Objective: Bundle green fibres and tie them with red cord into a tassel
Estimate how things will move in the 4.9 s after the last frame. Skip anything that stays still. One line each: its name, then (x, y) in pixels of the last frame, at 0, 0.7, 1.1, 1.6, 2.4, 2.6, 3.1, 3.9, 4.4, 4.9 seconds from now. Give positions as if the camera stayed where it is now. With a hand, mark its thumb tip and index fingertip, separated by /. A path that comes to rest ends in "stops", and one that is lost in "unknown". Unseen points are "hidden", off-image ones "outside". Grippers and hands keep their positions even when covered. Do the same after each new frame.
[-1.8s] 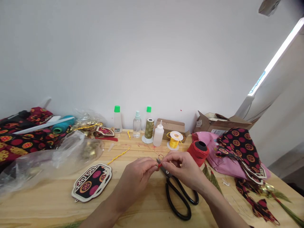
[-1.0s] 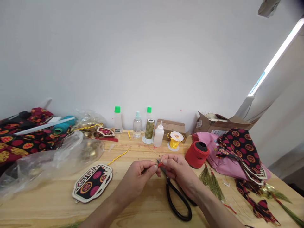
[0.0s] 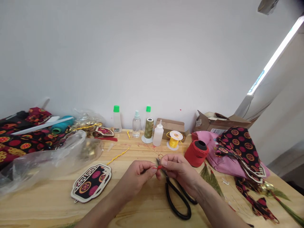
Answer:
left hand: (160, 167)/(160, 180) (158, 166)/(160, 177) (155, 160)/(155, 176) (155, 163)/(153, 179) (155, 161)/(155, 178) (154, 161)/(155, 177) (157, 164)/(158, 174) (156, 164)/(155, 175) (159, 169)/(159, 156) (161, 170)/(164, 169)

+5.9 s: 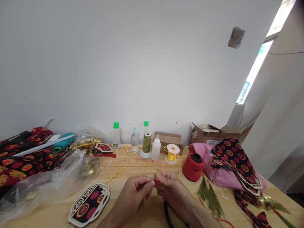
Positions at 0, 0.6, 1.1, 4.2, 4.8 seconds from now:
green fibre tassel with red cord: (153, 185) (148, 193) (143, 189) stops
black scissors: (170, 210) (170, 210) (170, 201) hidden hidden
left hand: (155, 180)/(150, 196) (157, 181)/(157, 195) (151, 176)/(155, 176) (152, 176)/(155, 186) (152, 177)/(154, 189)
right hand: (159, 176)/(161, 182) (162, 172)/(162, 180) (178, 202)/(173, 197) unknown

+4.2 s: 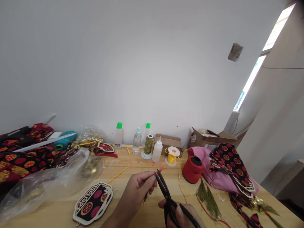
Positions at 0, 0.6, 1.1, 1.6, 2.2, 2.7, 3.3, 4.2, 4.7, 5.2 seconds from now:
green fibre tassel with red cord: (148, 189) (148, 189) (149, 194) (152, 193) (155, 192) (158, 195) (160, 193) (143, 166) (145, 173) (145, 172)
black scissors: hidden hidden (194, 190) (175, 178) (177, 173) (178, 176) (175, 179) (173, 188) (168, 192) (168, 192)
left hand: (157, 176)/(159, 186) (157, 177)/(159, 188) (159, 178)/(160, 190) (158, 177)/(160, 193) (162, 184)/(165, 192) (164, 188)/(165, 189) (164, 187)/(167, 187) (144, 169)/(148, 166) (146, 171)/(151, 168) (147, 172)/(152, 169)

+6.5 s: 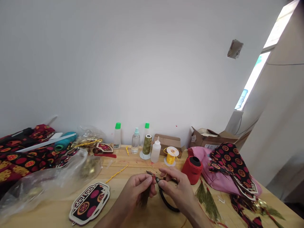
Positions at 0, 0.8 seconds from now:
green fibre tassel with red cord: (146, 192) (175, 186)
left hand: (154, 177)/(155, 187) (161, 196)/(164, 199)
right hand: (159, 181)/(157, 172) (177, 162)/(175, 171)

